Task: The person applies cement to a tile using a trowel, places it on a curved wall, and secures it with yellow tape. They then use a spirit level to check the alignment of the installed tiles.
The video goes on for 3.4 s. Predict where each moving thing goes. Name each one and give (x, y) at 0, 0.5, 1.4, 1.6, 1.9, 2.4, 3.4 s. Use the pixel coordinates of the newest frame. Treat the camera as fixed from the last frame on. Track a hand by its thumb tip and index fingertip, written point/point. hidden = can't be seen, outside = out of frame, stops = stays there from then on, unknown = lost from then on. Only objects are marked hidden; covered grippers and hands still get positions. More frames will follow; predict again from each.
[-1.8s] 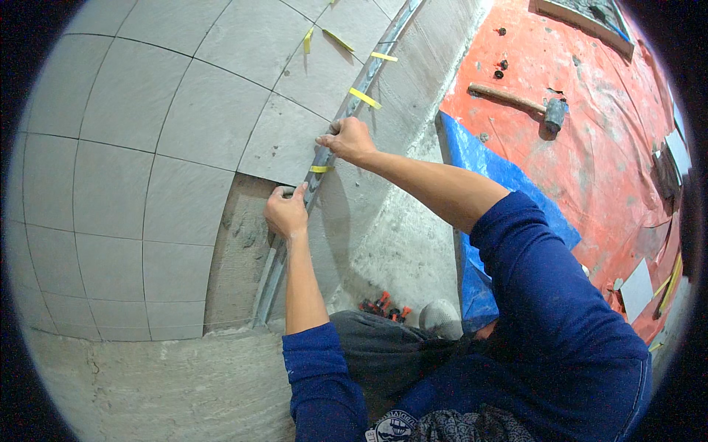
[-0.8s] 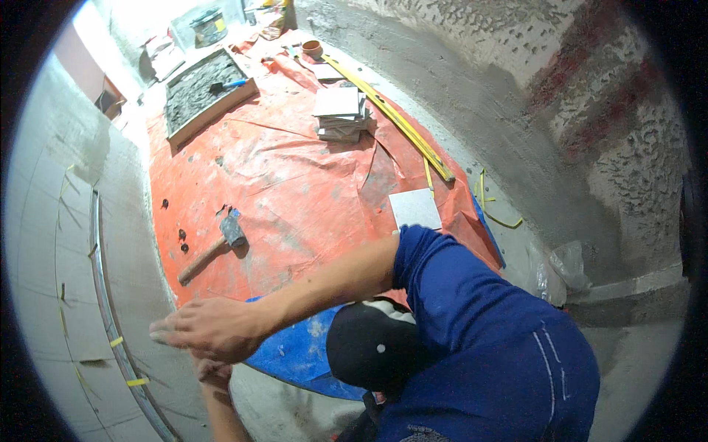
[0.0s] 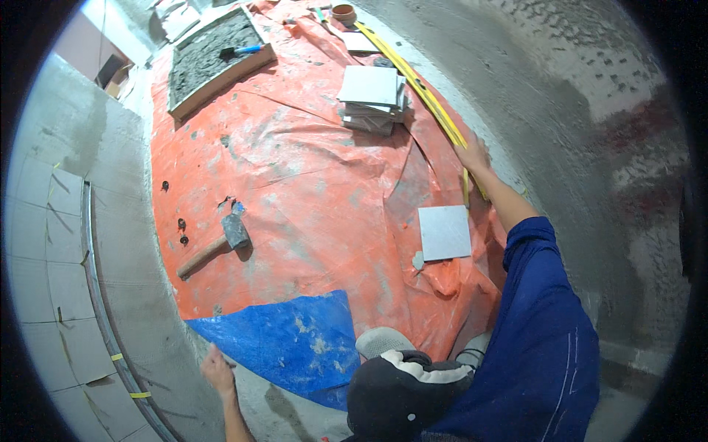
yellow spirit level: (421, 91) (434, 95) outside hidden hidden hidden hidden
left hand: (218, 346)/(227, 358) (209, 383)/(218, 392) (205, 404)/(121, 329) unknown
right hand: (451, 147)/(464, 131) (467, 142)/(473, 141) (326, 234)/(297, 244) (245, 268)/(228, 263) (165, 382)/(142, 352) unknown

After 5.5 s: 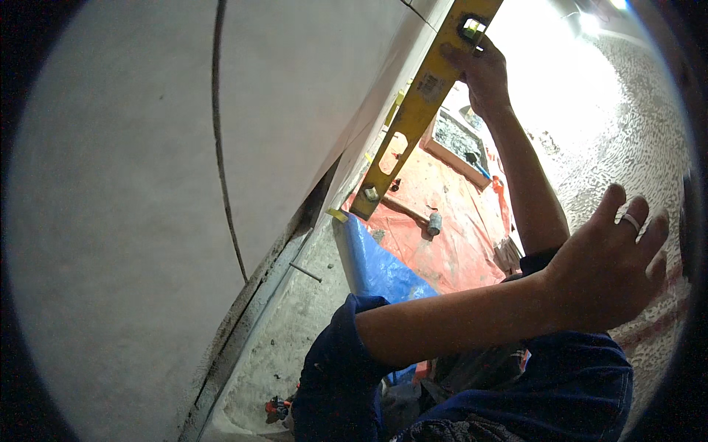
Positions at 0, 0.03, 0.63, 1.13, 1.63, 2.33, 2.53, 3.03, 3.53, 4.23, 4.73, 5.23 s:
yellow spirit level: (467, 29) (466, 29) (458, 8) (450, 14) (452, 16) (453, 17) (454, 17) (453, 16) (458, 11) (461, 6) stops
left hand: (657, 279)/(653, 254) (656, 281)/(652, 254) (641, 266)/(641, 240) (621, 245)/(638, 228) (606, 224)/(626, 204) (605, 221)/(626, 201) (607, 224)/(628, 200) (622, 245)/(639, 224) (636, 268)/(647, 247) (613, 265)/(626, 245) (614, 278)/(622, 255) (618, 281)/(617, 264)
right hand: (442, 48)/(449, 33) (443, 47)/(450, 33) (435, 30)/(444, 19) (428, 32)/(436, 18) (428, 32)/(437, 20) (427, 35)/(438, 18) (428, 35)/(439, 18) (432, 36)/(441, 17) (430, 33)/(441, 17) (436, 24)/(442, 15) stops

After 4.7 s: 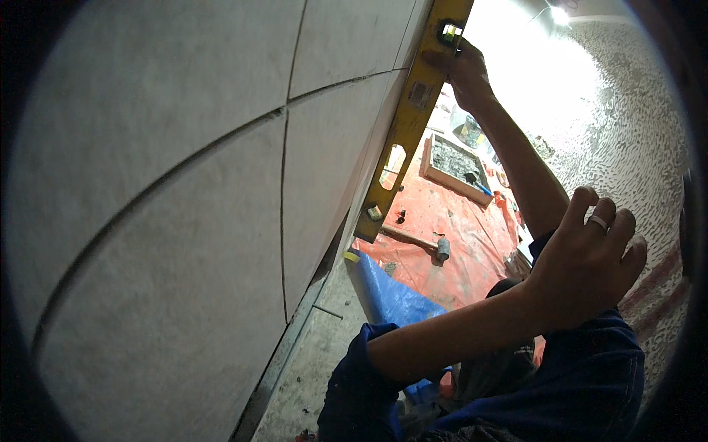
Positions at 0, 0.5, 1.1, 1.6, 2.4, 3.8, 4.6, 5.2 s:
yellow spirit level: (445, 32) (444, 32) (444, 30) (445, 26) (445, 26) (446, 28) (437, 29) (445, 14)
left hand: (628, 265)/(631, 241) (632, 266)/(629, 251) (618, 270)/(614, 256) (628, 264)/(614, 262) (612, 271)/(619, 257) (615, 270)/(626, 249) (582, 242)/(602, 203) (573, 233)/(589, 217)
right hand: (426, 56)/(429, 42) (425, 54)/(427, 40) (429, 49)/(432, 37) (429, 44)/(430, 34) (424, 49)/(429, 38) (425, 50)/(429, 38) (419, 49)/(421, 49) (435, 31)/(429, 23)

